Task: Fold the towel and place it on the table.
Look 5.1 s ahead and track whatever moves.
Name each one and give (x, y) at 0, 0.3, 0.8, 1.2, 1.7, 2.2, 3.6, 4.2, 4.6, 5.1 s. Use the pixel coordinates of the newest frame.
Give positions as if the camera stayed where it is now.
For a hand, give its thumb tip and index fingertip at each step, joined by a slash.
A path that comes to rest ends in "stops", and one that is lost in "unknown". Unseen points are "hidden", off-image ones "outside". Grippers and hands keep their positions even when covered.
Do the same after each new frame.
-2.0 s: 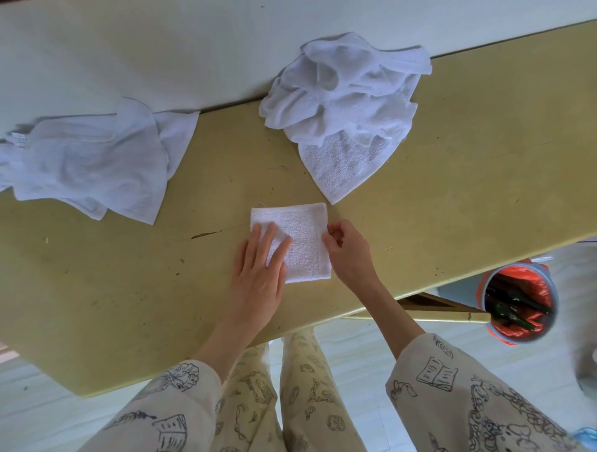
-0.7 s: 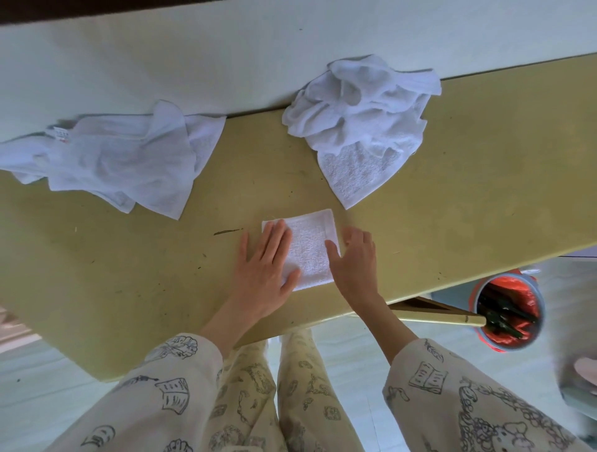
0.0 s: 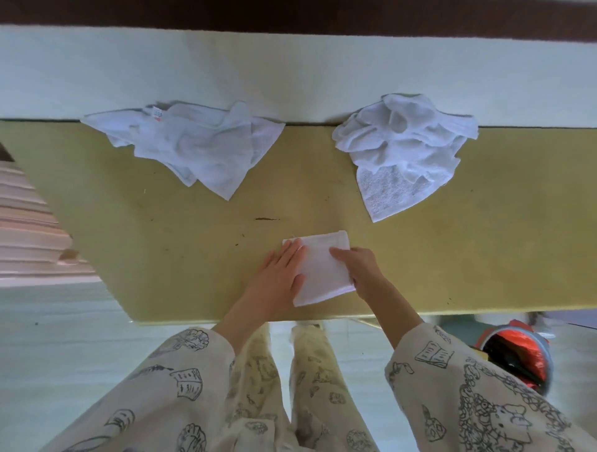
white towel: (319, 268) (280, 271) outside outside hidden hidden outside outside outside outside
left hand: (302, 272)/(302, 243) (218, 312)/(210, 286) outside outside unknown
right hand: (330, 255)/(333, 260) (280, 263)/(284, 262) outside outside unknown

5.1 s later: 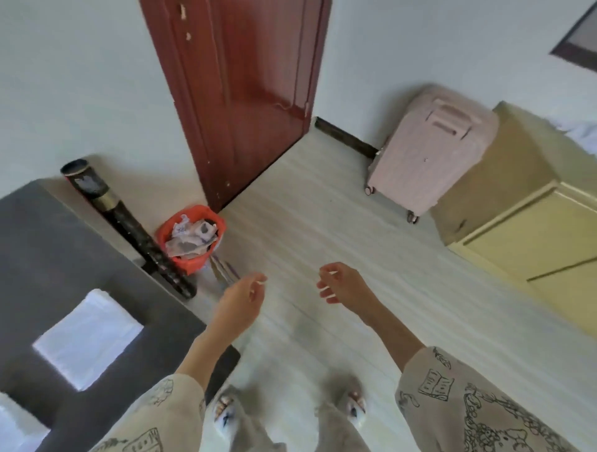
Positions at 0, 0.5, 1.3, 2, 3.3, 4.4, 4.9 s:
white towel: hidden (596, 142) (596, 142) (596, 142) outside outside outside
left hand: (260, 287)/(265, 280) (543, 268)/(553, 269) outside outside outside outside outside
right hand: (320, 272)/(317, 274) outside outside outside outside outside outside

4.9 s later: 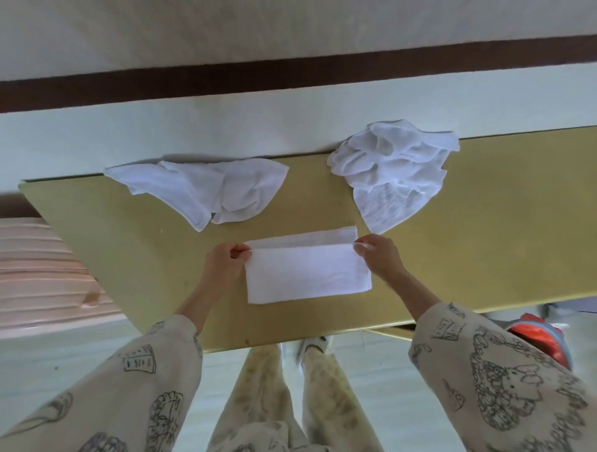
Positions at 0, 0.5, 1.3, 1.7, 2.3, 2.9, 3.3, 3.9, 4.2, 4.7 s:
white towel: (306, 267) (305, 263) (305, 261) (304, 260) (301, 259) (301, 260) (300, 259) (315, 259) (325, 257) (328, 251)
left hand: (248, 251)/(248, 249) (246, 243)/(246, 241) (245, 238)/(244, 239) (238, 235)/(232, 234) (283, 266)/(280, 243) (257, 258)/(239, 263) (258, 253)/(243, 259) (280, 236)/(278, 241) (333, 237)/(329, 238) (340, 247)/(345, 241)
right hand: (357, 245)/(353, 242) (350, 224)/(352, 227) (350, 224)/(354, 225) (350, 222)/(358, 216) (319, 253)/(322, 232) (316, 255)/(323, 230) (316, 256)/(324, 231) (358, 248)/(348, 252) (357, 250)/(348, 253) (351, 251)/(345, 258)

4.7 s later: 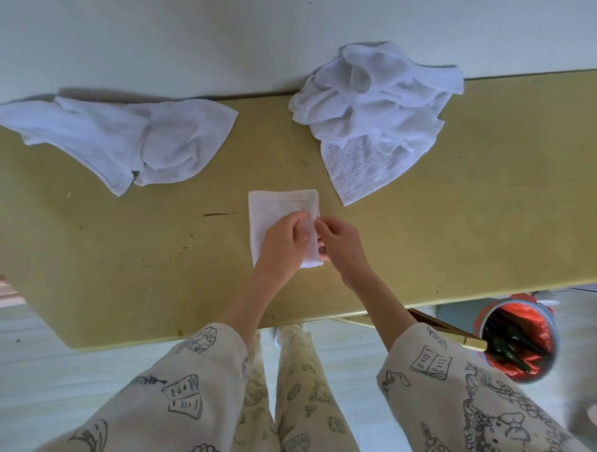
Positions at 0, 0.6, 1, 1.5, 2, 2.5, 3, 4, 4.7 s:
left hand: (298, 219)/(307, 211) (271, 270)/(276, 219) (272, 264)/(272, 224) (276, 265)/(275, 223) (246, 255)/(264, 219) (270, 195)/(260, 182) (278, 199)/(264, 188) (251, 189)/(246, 182) (276, 233)/(269, 201)
right hand: (312, 223)/(305, 233) (312, 224)/(312, 226) (315, 228)/(315, 229) (313, 225)/(316, 206) (297, 231)/(305, 202) (296, 231)/(306, 201) (296, 230)/(306, 200) (296, 231)/(303, 202) (295, 232)/(301, 201)

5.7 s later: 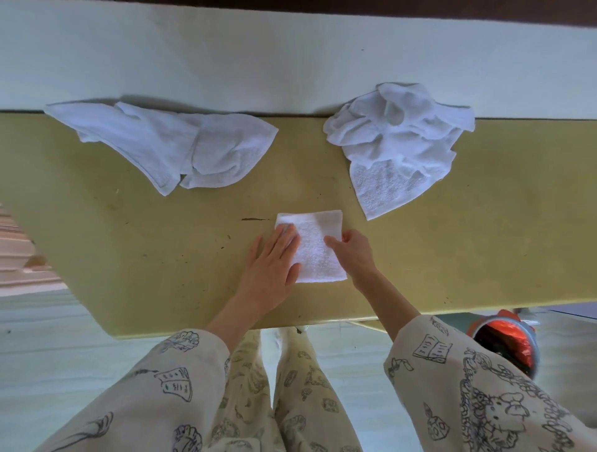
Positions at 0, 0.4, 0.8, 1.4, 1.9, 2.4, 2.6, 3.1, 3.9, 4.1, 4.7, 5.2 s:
white towel: (311, 246) (305, 253) outside outside hidden hidden hidden hidden outside outside outside outside
left hand: (298, 264)/(296, 237) (243, 284)/(233, 261) outside outside unknown
right hand: (325, 238)/(332, 243) (306, 238)/(305, 235) outside unknown

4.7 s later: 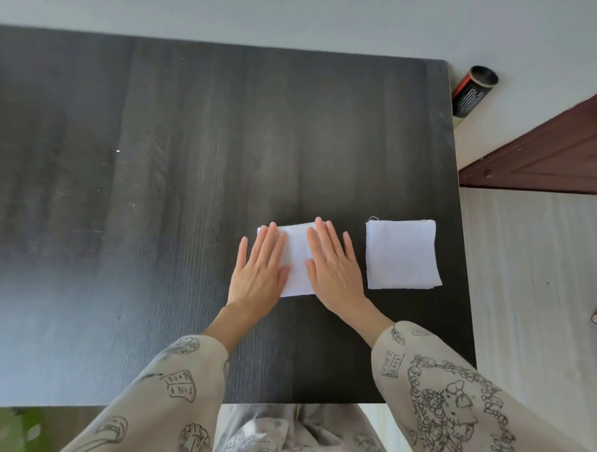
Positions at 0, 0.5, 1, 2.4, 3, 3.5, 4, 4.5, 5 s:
left hand: (281, 266)/(276, 238) (337, 266)/(332, 228) outside outside outside outside outside outside outside
right hand: (309, 258)/(314, 233) (372, 276)/(383, 247) outside outside outside outside outside outside outside

